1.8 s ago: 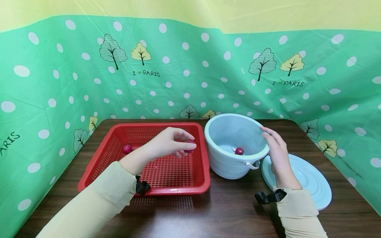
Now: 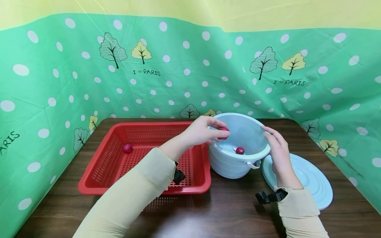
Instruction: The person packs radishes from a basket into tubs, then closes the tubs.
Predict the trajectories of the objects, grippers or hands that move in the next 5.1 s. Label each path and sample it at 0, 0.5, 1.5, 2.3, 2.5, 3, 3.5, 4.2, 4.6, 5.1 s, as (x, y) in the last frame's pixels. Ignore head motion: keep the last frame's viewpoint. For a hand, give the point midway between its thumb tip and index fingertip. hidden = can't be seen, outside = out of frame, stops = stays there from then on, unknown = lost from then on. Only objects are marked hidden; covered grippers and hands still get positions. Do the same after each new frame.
red radish: (223, 133) (224, 133) (226, 134) (235, 152) stops
left hand: (234, 131) (236, 132) (236, 132) (230, 128) (223, 125) (199, 127) (178, 130) (159, 132) (150, 136) (141, 143)

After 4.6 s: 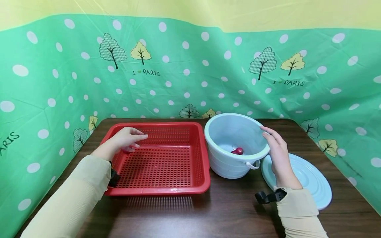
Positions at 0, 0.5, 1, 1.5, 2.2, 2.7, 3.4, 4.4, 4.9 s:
red radish: (127, 151) (127, 151) (130, 149) (133, 148) (136, 149) (141, 147) (147, 138) (157, 135) (163, 132)
left hand: (150, 137) (141, 143) (141, 144) (142, 147) (143, 151) (150, 149) (155, 140) (165, 136) (171, 132)

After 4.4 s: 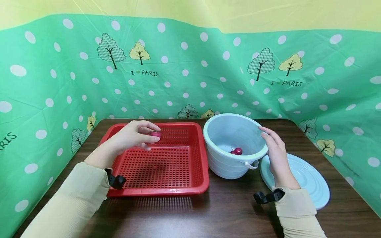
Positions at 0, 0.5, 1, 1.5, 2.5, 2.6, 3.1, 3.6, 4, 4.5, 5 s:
red radish: (156, 135) (161, 132) (168, 132) (179, 133) (203, 131) (207, 130) (228, 133) (238, 132) (232, 131) stops
left hand: (164, 136) (170, 133) (176, 132) (186, 133) (210, 130) (214, 129) (238, 132) (248, 130) (243, 129) stops

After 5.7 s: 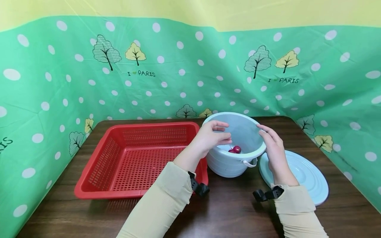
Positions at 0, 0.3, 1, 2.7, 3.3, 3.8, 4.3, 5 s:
left hand: (236, 131) (236, 131) (237, 125) (280, 173) (275, 170) (272, 167) (271, 167) (275, 170)
right hand: (267, 126) (267, 126) (269, 125) (300, 132) (321, 141) unknown

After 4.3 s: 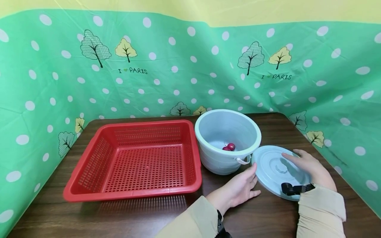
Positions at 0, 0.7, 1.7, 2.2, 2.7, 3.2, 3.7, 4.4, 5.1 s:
light blue tub lid: (283, 172) (281, 171) (288, 152) (290, 144) (282, 137) (269, 131) (254, 129) (239, 130) (231, 130)
left hand: (264, 164) (268, 167) (289, 175) (291, 173) (284, 165) (262, 148) (244, 134) (232, 130) (224, 125)
right hand: (298, 152) (305, 148) (325, 130) (331, 124) (326, 119) (317, 116) (300, 117) (282, 118) (273, 120)

